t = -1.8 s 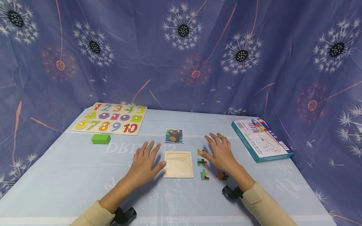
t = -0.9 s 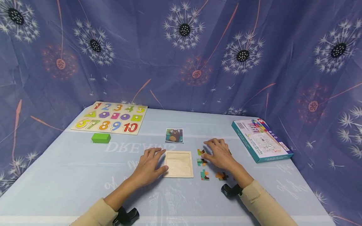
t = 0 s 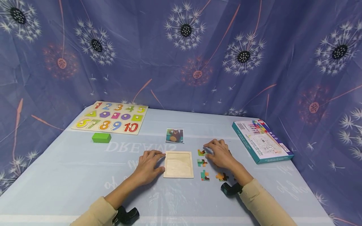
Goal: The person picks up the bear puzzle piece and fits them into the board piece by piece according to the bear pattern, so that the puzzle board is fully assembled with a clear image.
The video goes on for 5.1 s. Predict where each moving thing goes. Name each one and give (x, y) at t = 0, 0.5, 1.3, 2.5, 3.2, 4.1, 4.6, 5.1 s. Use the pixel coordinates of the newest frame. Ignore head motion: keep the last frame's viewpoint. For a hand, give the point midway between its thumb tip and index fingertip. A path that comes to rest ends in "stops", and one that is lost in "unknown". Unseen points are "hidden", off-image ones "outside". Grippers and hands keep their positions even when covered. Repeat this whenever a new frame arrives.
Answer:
lime green corner puzzle piece: (201, 153) (201, 153) (199, 151) (196, 151) (184, 155) (179, 156) (175, 156) (173, 156)
right hand: (205, 152) (207, 150) (201, 152) (198, 153) (186, 157) (181, 157) (176, 158) (174, 158)

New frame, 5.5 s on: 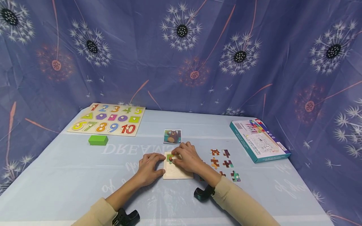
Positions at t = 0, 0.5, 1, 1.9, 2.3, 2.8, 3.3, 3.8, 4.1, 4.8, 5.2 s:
brown bear face puzzle piece: (215, 152) (215, 152) (215, 152) (215, 152) (215, 152) (215, 152) (215, 152) (215, 152) (215, 152) (213, 151) (206, 151)
right hand: (172, 159) (171, 158) (172, 157) (198, 149) (211, 150) (217, 152) (218, 153) (218, 154) (218, 154) (215, 152) (208, 153)

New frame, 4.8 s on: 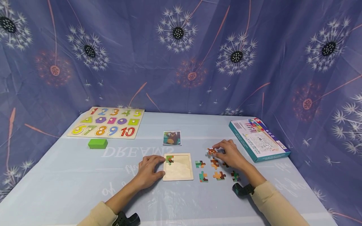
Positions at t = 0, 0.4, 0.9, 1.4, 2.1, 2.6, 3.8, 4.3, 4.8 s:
brown bear face puzzle piece: (212, 151) (205, 152) (195, 154) (186, 156) (180, 157) (178, 158) stops
right hand: (214, 152) (207, 153) (196, 156) (187, 158) (181, 159) stops

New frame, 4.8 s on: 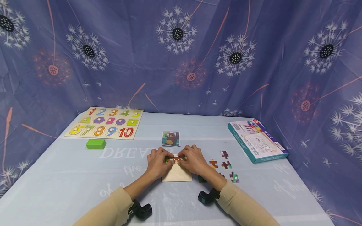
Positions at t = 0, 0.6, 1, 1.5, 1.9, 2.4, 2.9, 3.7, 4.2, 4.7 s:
right hand: (178, 161) (178, 161) (180, 160) (192, 154) (209, 152) (223, 152) (228, 153) (228, 155) (228, 155) (222, 154)

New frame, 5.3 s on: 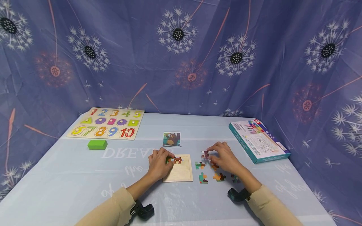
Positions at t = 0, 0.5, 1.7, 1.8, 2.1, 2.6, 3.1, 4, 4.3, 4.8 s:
purple and brown corner puzzle piece: (206, 154) (195, 157) (185, 160) stops
right hand: (209, 156) (197, 158) (188, 161) (188, 161) (187, 161) stops

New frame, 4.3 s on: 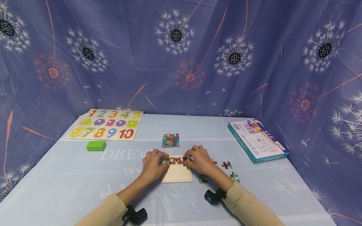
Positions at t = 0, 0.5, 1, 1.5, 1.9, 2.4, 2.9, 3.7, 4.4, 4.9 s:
teal and brown edge puzzle piece: (198, 166) (198, 166) (198, 166) (198, 166) (198, 166) (198, 166) (199, 166) (199, 166) (197, 163) (189, 163)
left hand: (168, 162) (162, 169) stops
right hand: (184, 162) (184, 162) (184, 162) (185, 161) (191, 159) (201, 163) (201, 166) (201, 168) (200, 164) (191, 164)

